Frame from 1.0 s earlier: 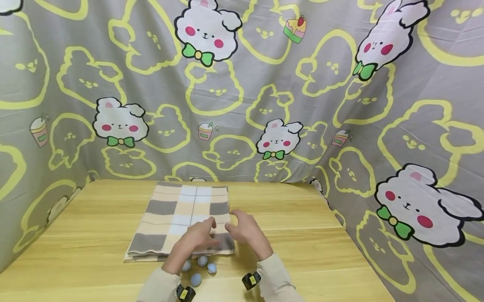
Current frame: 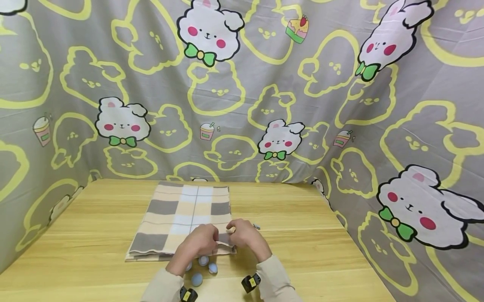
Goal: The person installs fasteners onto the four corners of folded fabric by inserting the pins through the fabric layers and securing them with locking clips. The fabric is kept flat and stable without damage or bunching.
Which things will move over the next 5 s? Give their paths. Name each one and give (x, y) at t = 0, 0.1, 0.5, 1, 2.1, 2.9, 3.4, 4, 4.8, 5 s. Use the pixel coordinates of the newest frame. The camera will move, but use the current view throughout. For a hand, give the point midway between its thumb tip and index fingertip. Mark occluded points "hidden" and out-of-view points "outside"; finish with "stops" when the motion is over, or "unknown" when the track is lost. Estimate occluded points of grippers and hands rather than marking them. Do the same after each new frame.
small fastener pin: hidden hidden hidden hidden hidden hidden (253, 228) (255, 227) (253, 222) (248, 219)
left hand: (214, 248) (214, 247) (212, 238) (212, 237) (212, 234) (218, 230) (216, 227) stops
right hand: (230, 238) (230, 239) (225, 240) (228, 233) (229, 232) (233, 223) (256, 221) (259, 229) (255, 222) (247, 220)

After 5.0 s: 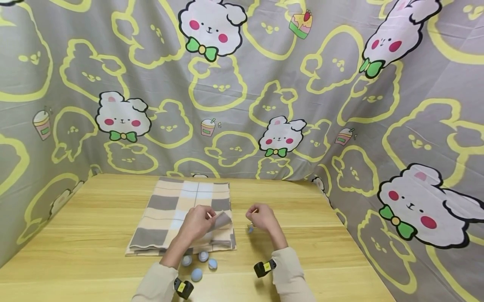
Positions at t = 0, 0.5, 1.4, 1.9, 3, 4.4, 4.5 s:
small fastener pin: (249, 216) (231, 221) (226, 224) stops
right hand: (248, 217) (230, 223) (224, 223) (225, 225) (223, 224) (223, 220) (223, 219)

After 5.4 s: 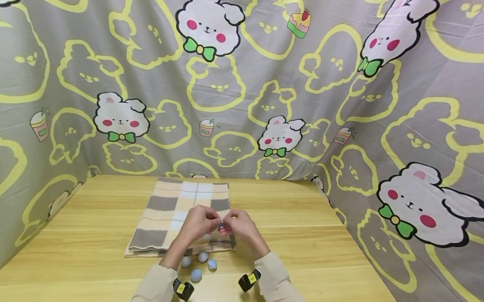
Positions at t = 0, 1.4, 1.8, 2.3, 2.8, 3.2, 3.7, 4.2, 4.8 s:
left hand: (220, 224) (221, 226) (219, 224) (217, 224) (217, 221) (218, 222) (219, 225) (216, 225) (188, 256)

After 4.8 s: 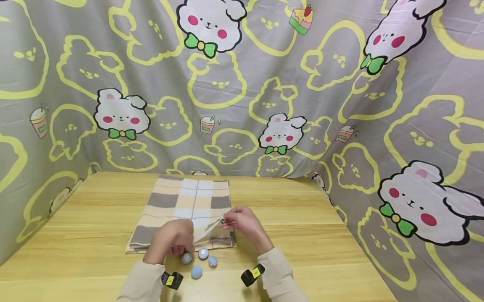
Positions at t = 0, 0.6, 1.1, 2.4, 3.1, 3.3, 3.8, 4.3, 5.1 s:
round blue locking clip: (187, 258) (184, 258) (202, 218) (217, 207) (218, 207) (218, 207) (219, 208) (221, 211) (221, 213)
left hand: (188, 253) (185, 260) (206, 220) (218, 207) (217, 206) (217, 207) (219, 208) stops

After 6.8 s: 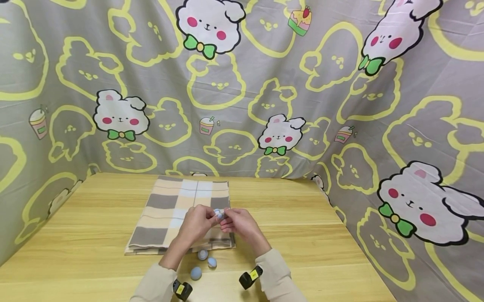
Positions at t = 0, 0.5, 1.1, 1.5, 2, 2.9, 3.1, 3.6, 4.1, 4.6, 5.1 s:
round blue locking clip: (219, 213) (197, 200) (161, 196) (158, 202) stops
left hand: (217, 223) (197, 207) (159, 204) (155, 209) (153, 205) (218, 230) (220, 242) (218, 235) (218, 228) stops
right hand: (221, 215) (229, 207) (225, 213) (226, 214) (226, 214) (224, 218) (223, 222) (221, 230) (222, 224) (225, 217) (244, 211)

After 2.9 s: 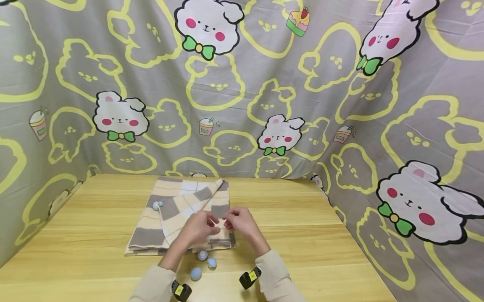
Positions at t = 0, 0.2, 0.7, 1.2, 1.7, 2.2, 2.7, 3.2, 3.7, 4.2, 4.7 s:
small fastener pin: hidden hidden hidden hidden hidden (250, 226) (250, 226) (253, 224) (246, 221) (231, 222) (226, 223)
left hand: (218, 230) (220, 243) (218, 235) (217, 229) (217, 227) stops
right hand: (223, 219) (223, 222) (221, 230) (222, 225) (224, 218) (244, 211) (252, 225) (256, 226) (245, 220) (230, 221) (224, 226)

